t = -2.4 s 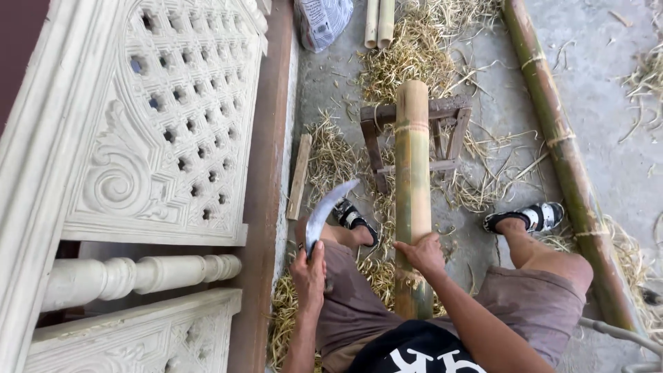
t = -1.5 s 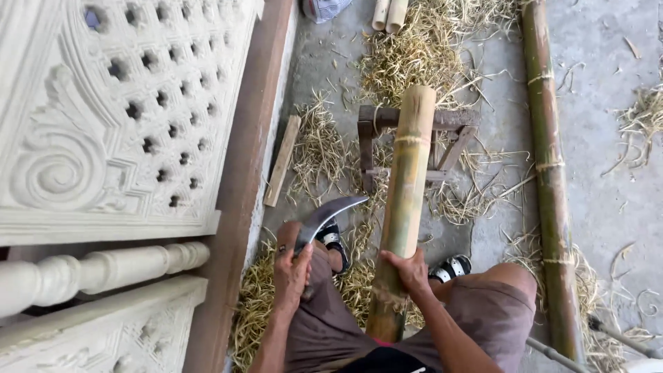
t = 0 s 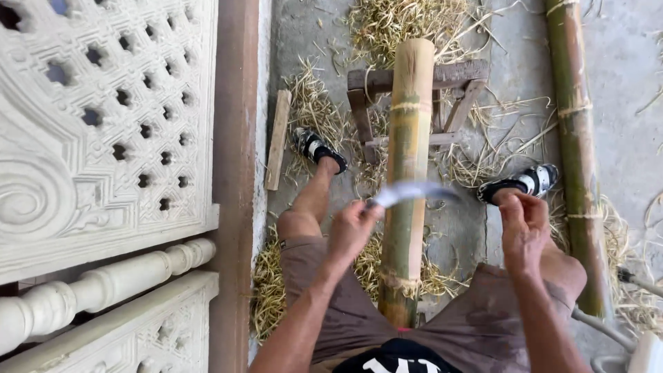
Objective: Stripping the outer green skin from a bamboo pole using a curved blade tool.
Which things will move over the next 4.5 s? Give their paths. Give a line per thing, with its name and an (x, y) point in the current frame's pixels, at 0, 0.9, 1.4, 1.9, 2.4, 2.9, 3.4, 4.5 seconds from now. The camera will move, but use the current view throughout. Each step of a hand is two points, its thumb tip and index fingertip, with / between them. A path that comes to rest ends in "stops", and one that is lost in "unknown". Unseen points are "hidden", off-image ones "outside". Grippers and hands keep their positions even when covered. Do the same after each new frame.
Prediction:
curved steel sickle: (399, 193) (430, 91) (438, 94) (437, 172) (413, 292) (426, 110) (428, 100) (412, 262)
left hand: (378, 209)/(370, 219) (424, 90)/(403, 104) (433, 96)/(410, 105) (433, 176)/(409, 179) (418, 292)/(391, 292) (417, 112)/(398, 124) (423, 104)/(401, 112) (407, 268)/(382, 273)
right hand: (514, 199)/(516, 199) (454, 100)/(462, 106) (455, 109)/(467, 117) (454, 184)/(466, 197) (430, 306)/(435, 309) (446, 118)/(454, 122) (448, 107)/(459, 114) (432, 274)/(446, 282)

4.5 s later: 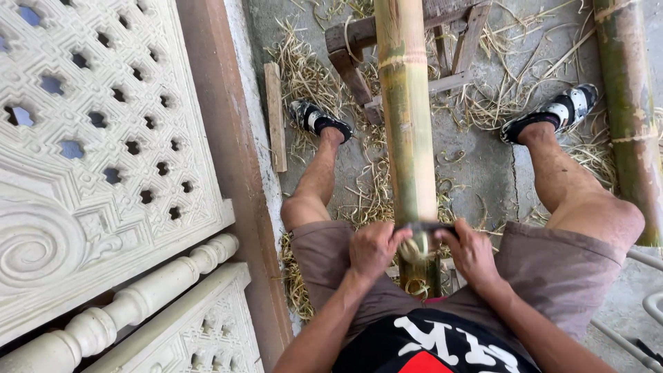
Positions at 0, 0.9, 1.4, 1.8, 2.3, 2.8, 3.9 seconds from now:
curved steel sickle: (416, 227) (394, 11) (413, 93) (422, 199) (408, 161) (381, 4) (405, 158)
left hand: (410, 236)/(387, 245) (384, 19)/(366, 35) (404, 104)/(383, 116) (415, 207)/(393, 217) (396, 168)/(380, 182) (374, 16)/(359, 34) (398, 167)/(378, 177)
right hand: (440, 233)/(457, 238) (418, 13)/(430, 15) (436, 101)/(451, 106) (447, 203)/(460, 210) (433, 165)/(444, 166) (403, 9)/(420, 7) (431, 162)/(449, 170)

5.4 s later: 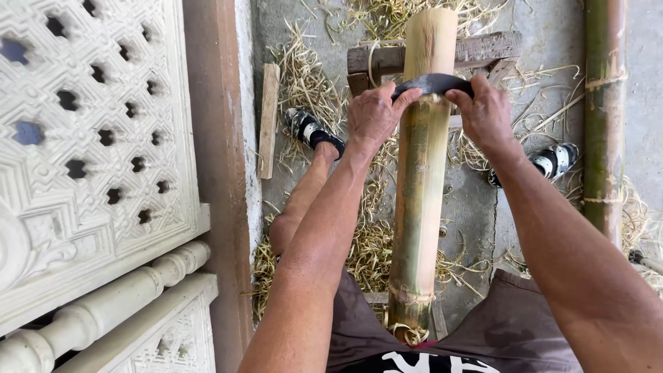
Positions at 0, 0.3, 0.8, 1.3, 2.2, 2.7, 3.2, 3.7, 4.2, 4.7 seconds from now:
curved steel sickle: (423, 84) (423, 120) (423, 210) (415, 282) (419, 70) (421, 157) (416, 266) (415, 163) (419, 69) (415, 158)
left hand: (417, 94)/(392, 108) (418, 132)/(393, 140) (417, 220)/(392, 225) (408, 289)/(381, 288) (411, 83)/(390, 94) (414, 169)/(391, 174) (403, 271)/(381, 270) (406, 172)/(387, 179) (410, 83)/(390, 94) (404, 171)/(386, 175)
right hand: (451, 92)/(466, 96) (451, 129)/(466, 134) (448, 221)/(466, 230) (436, 294)/(456, 301) (450, 76)/(464, 80) (449, 166)/(468, 174) (441, 279)/(453, 287) (448, 168)/(459, 177) (451, 71)/(471, 72) (443, 166)/(463, 176)

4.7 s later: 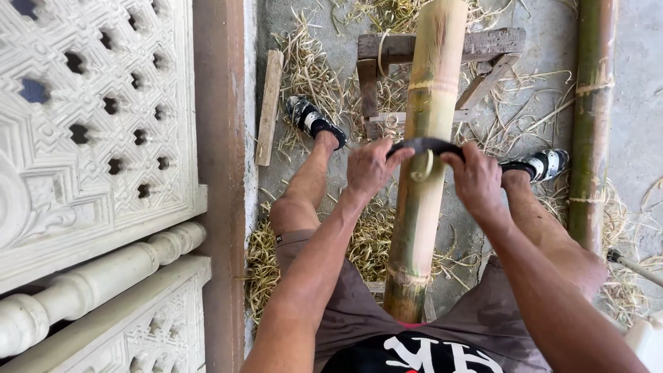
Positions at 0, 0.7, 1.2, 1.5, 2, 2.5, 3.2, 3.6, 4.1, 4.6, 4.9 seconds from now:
curved steel sickle: (417, 144) (403, 219) (445, 67) (435, 151) (414, 269) (413, 282) (420, 252) (419, 260) (414, 250) (307, 208) (321, 201)
left hand: (408, 155)/(388, 160) (396, 227)/(373, 230) (440, 77)/(413, 87) (426, 164)/(401, 170) (412, 280)/(388, 276) (410, 289)/(387, 289) (413, 271)/(389, 271) (411, 273)/(390, 273) (397, 270)/(379, 274) (314, 243)/(318, 247) (318, 240)/(324, 246)
right hand: (444, 154)/(462, 164) (428, 232)/(445, 240) (468, 83)/(480, 88) (457, 162)/(477, 170) (437, 285)/(447, 293) (432, 296)/(440, 300) (442, 262)/(457, 264) (441, 270)/(455, 275) (475, 270)/(486, 262) (410, 234)/(441, 227) (388, 220)/(433, 220)

